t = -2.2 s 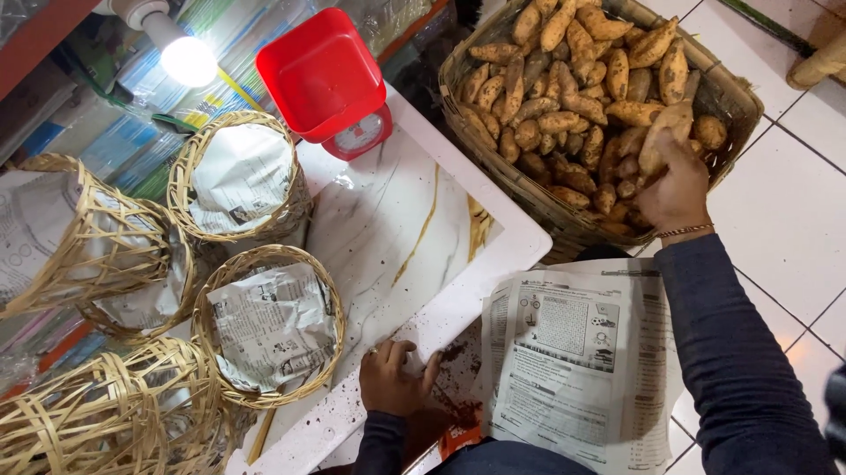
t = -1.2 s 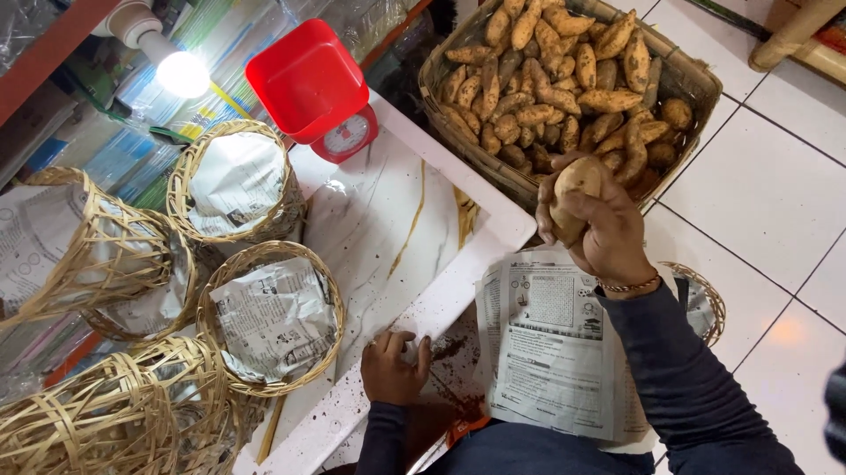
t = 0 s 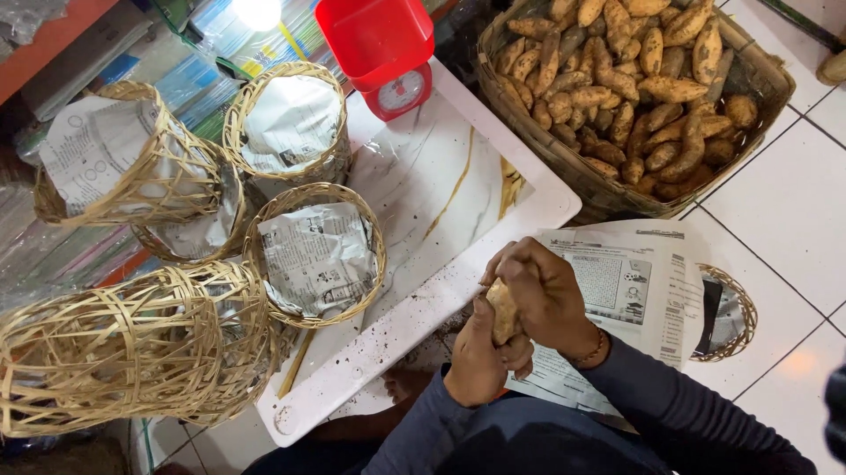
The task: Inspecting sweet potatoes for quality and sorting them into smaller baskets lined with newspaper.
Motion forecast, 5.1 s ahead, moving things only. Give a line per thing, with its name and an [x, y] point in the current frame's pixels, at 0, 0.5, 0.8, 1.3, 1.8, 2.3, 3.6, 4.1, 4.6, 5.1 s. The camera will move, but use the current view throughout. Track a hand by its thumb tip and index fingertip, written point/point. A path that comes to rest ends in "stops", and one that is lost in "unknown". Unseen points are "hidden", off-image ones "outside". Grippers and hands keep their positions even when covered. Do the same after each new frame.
pale tapered sweet potato: [502, 309] [510, 300] [499, 293] [511, 302] [508, 294] [502, 296] [490, 291] [499, 289] [485, 281] [491, 289]
left hand: [482, 304]/[528, 332] [499, 323]/[504, 270] [519, 323]/[507, 314] [532, 331]/[498, 286] [528, 321]/[491, 285] [525, 324]/[505, 297] [502, 297]/[509, 335] [494, 288]/[511, 321] [483, 296]/[495, 268] [481, 303]/[495, 266]
right hand: [506, 261]/[502, 278] [521, 223]/[487, 281] [490, 280]/[478, 273] [509, 243]/[509, 279] [519, 224]/[489, 268] [507, 257]/[470, 229] [486, 253]/[471, 274] [503, 227]/[473, 243] [492, 274]/[462, 248] [498, 277]/[467, 253]

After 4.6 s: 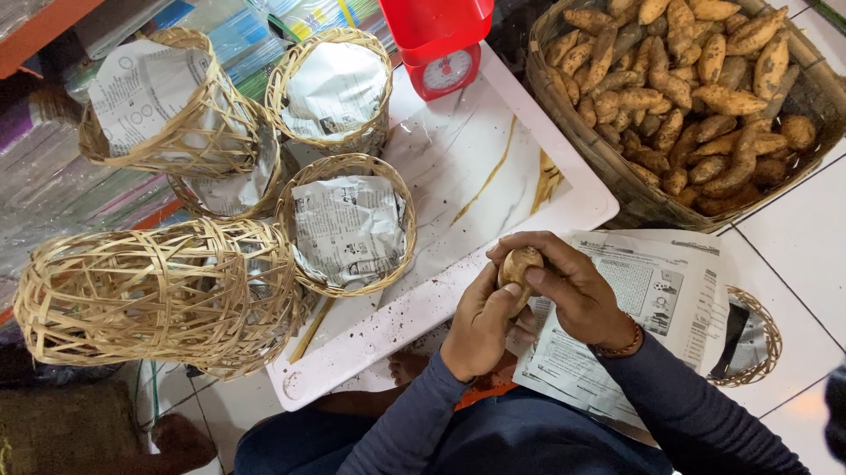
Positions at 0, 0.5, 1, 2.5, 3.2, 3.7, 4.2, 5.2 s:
pale tapered sweet potato: [520, 274] [525, 284] [552, 287] [547, 277] [547, 283] [536, 278] [530, 276] [533, 308]
left hand: [514, 290]/[528, 264] [512, 296]/[528, 261] [524, 295]/[544, 287] [553, 316]/[547, 286] [549, 323]/[548, 300] [537, 316]/[538, 283] [529, 313]/[533, 280] [538, 345]/[539, 284]
right hand: [530, 268]/[501, 238] [537, 271]/[505, 244] [592, 230]/[555, 225] [559, 293]/[537, 249] [539, 272]/[537, 257] [555, 258]/[552, 241] [628, 286]/[587, 301] [565, 241]/[507, 273]

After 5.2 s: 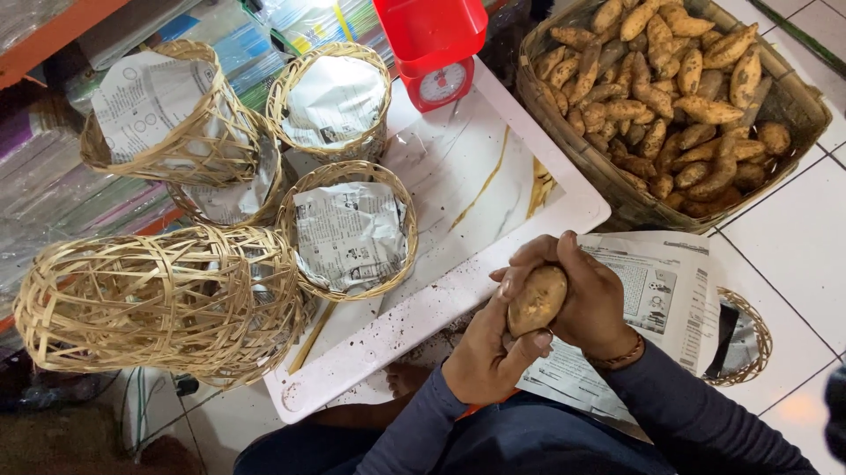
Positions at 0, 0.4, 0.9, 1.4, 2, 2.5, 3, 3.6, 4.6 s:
pale tapered sweet potato: [537, 300] [530, 304] [537, 308] [532, 311] [530, 347] [512, 297] [520, 301] [509, 290] [503, 279]
left hand: [543, 335]/[541, 277] [536, 343]/[492, 289] [541, 336]/[548, 293] [541, 339]/[546, 349] [519, 341]/[557, 356] [524, 325]/[510, 296] [520, 328]/[533, 353] [521, 310]/[523, 273] [520, 312]/[471, 246]
right hand: [567, 233]/[510, 266] [554, 252]/[525, 283] [562, 244]/[538, 291] [532, 303]/[527, 297] [560, 303]/[562, 343] [553, 220]/[512, 234] [533, 246]/[497, 288] [514, 240]/[504, 265] [499, 293]/[484, 255]

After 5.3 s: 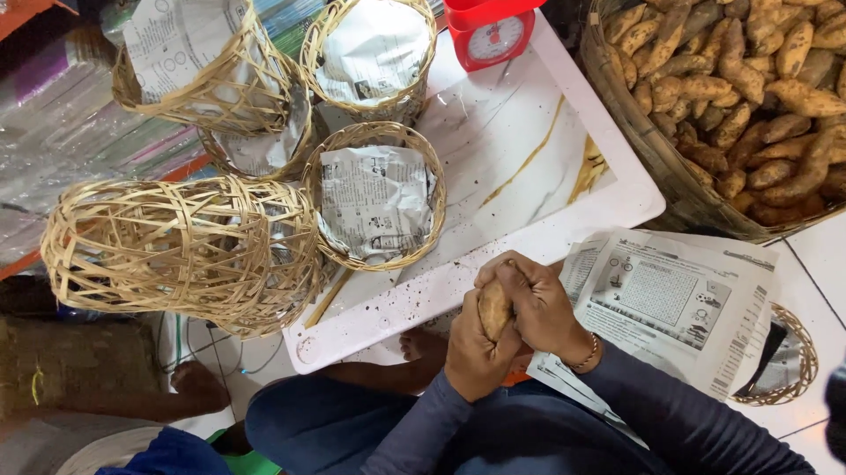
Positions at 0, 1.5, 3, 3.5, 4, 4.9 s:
pale tapered sweet potato: [494, 309] [479, 321] [481, 336] [489, 336] [473, 309] [489, 311]
left hand: [511, 320]/[497, 301] [492, 332]/[490, 304] [472, 334]/[481, 370] [493, 333]/[492, 367] [496, 317]/[470, 307] [507, 324]/[470, 296]
right hand: [503, 265]/[481, 282] [487, 289]/[465, 293] [481, 291]/[469, 309] [486, 289]/[475, 311] [492, 275]/[471, 273] [497, 281]/[477, 291]

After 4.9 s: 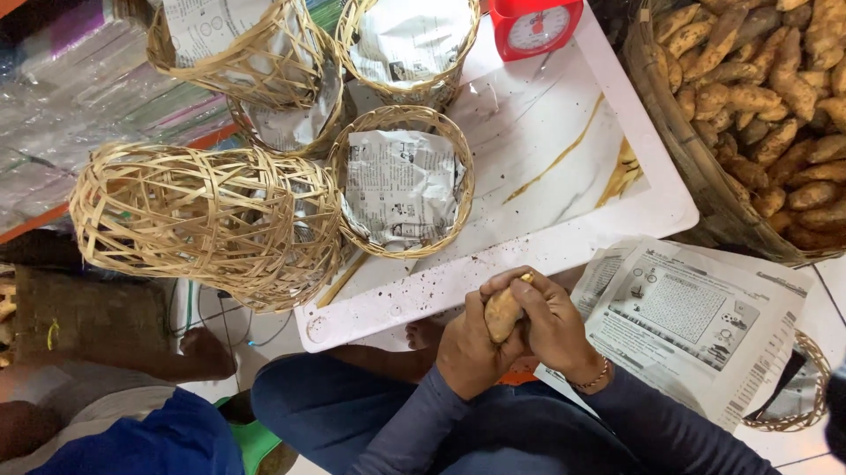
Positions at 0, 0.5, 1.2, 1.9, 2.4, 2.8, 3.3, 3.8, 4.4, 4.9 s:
pale tapered sweet potato: [504, 310] [500, 317] [505, 309] [501, 334] [500, 305] [506, 320] [509, 325] [502, 316] [504, 310] [532, 249]
left hand: [519, 325]/[484, 293] [523, 334]/[494, 284] [524, 321]/[498, 282] [503, 351]/[522, 359] [518, 320]/[505, 315] [533, 355]/[508, 357] [527, 350]/[530, 325] [517, 337]/[527, 315] [521, 334]/[514, 340] [511, 322]/[507, 337]
right hand: [515, 281]/[493, 289] [505, 282]/[485, 300] [505, 254]/[497, 295] [508, 330]/[475, 314] [500, 274]/[483, 266] [499, 284]/[493, 305] [484, 302]/[493, 317] [498, 299]/[486, 309] [499, 296]/[483, 304] [519, 250]/[518, 235]

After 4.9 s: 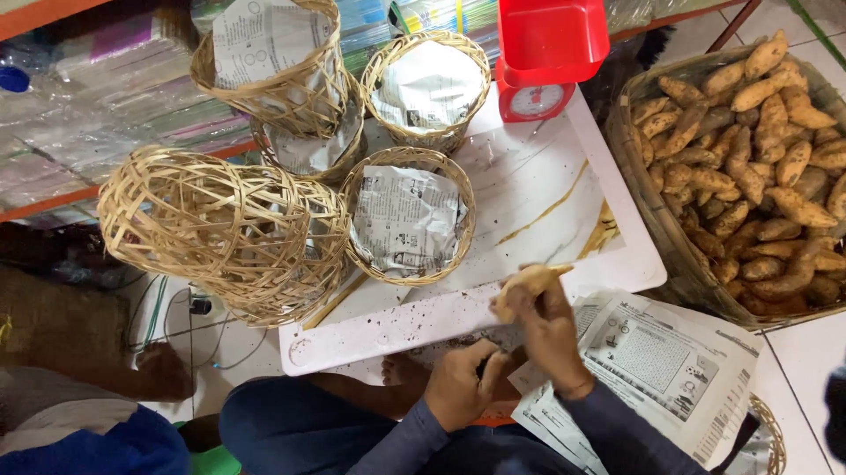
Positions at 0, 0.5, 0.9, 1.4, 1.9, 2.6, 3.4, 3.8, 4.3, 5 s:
pale tapered sweet potato: [526, 286] [581, 52] [538, 18] [526, 37] stops
left hand: [501, 356]/[495, 370] [463, 320]/[452, 325] stops
right hand: [514, 287]/[513, 274] [582, 63]/[579, 28] [529, 40]/[561, 11] [513, 37]/[543, 17] outside/[616, 38] [572, 64]/[559, 61] [577, 64]/[562, 63] [575, 53]/[557, 55] [565, 67]/[560, 47] [553, 50]/[557, 27]

